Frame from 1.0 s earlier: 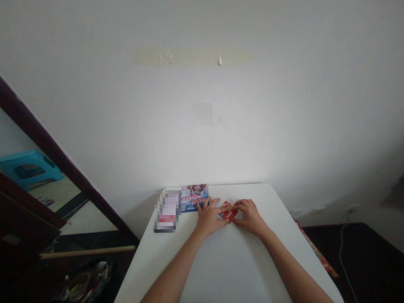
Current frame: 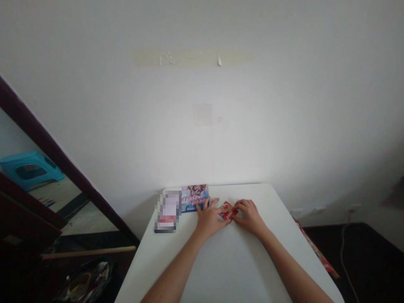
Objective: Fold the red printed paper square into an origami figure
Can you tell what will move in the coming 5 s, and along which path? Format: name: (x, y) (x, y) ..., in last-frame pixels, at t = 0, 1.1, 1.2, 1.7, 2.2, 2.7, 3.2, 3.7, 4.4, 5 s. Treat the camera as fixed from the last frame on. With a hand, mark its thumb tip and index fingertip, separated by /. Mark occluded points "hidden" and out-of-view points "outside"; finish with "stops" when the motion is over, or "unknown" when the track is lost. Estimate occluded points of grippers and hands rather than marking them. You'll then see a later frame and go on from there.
left hand: (230, 222)/(227, 213) (231, 223)/(227, 203) (231, 223)/(227, 203) (232, 223)/(226, 203) (231, 223)/(226, 203) (231, 223)/(226, 202) (229, 222)/(224, 209) (225, 217)/(223, 209) (224, 217)/(219, 216) (221, 211)/(221, 209)
right hand: (234, 217)/(233, 210) (235, 212)/(228, 203) (235, 212)/(228, 203) (237, 212)/(239, 215) (235, 213)/(228, 208) stops

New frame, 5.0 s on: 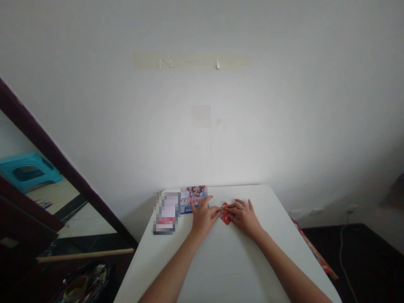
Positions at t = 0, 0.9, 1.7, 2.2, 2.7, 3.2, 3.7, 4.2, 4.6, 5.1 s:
left hand: (220, 212)/(220, 211) (220, 213)/(222, 207) (222, 214)/(225, 203) (220, 214)/(224, 205) (219, 215)/(217, 215) (219, 216)/(216, 217) (221, 216)/(222, 207) stops
right hand: (228, 216)/(225, 210) (229, 216)/(225, 210) (229, 216)/(225, 210) (229, 216)/(225, 210) (229, 216)/(225, 210) (229, 216)/(225, 210) (230, 217)/(226, 209) (232, 214)/(230, 207) (237, 212)/(231, 206) (234, 211)/(231, 208)

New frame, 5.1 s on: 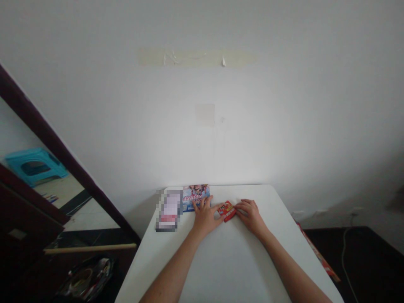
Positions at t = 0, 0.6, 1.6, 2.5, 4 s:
left hand: (225, 216)/(224, 204) (226, 219)/(225, 206) (227, 225)/(225, 206) stops

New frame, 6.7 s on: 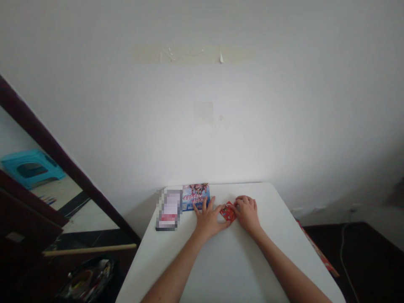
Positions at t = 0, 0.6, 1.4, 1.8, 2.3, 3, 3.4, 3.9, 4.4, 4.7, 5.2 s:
right hand: (232, 206)/(234, 206) (234, 204)/(235, 204) (236, 204)/(236, 204) (237, 203)/(236, 203) (236, 206)/(235, 203) (235, 207)/(235, 204) (235, 208)/(235, 206) (235, 212)/(234, 207) (235, 215)/(234, 207) (234, 218)/(234, 207) (234, 221)/(234, 209)

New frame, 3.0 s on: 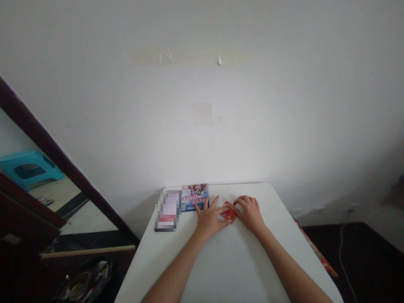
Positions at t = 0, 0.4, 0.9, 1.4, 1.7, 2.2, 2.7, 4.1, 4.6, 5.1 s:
right hand: (234, 208)/(234, 205) (234, 209)/(234, 206) (234, 212)/(233, 208) (234, 216)/(233, 207) (233, 218)/(233, 208) (233, 221)/(233, 209) (236, 216)/(234, 214) (234, 206)/(232, 206) (233, 211)/(232, 210) (234, 207)/(232, 206)

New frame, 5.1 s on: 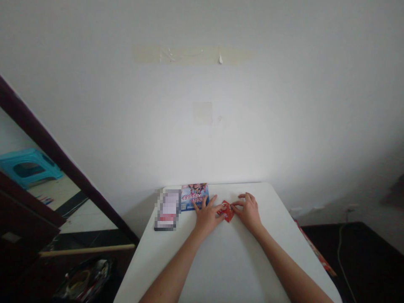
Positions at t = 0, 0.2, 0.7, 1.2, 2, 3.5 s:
right hand: (233, 206)/(232, 206) (233, 207)/(232, 206) (232, 212)/(231, 206) (231, 218)/(231, 206) (233, 215)/(232, 207) (230, 219)/(228, 216)

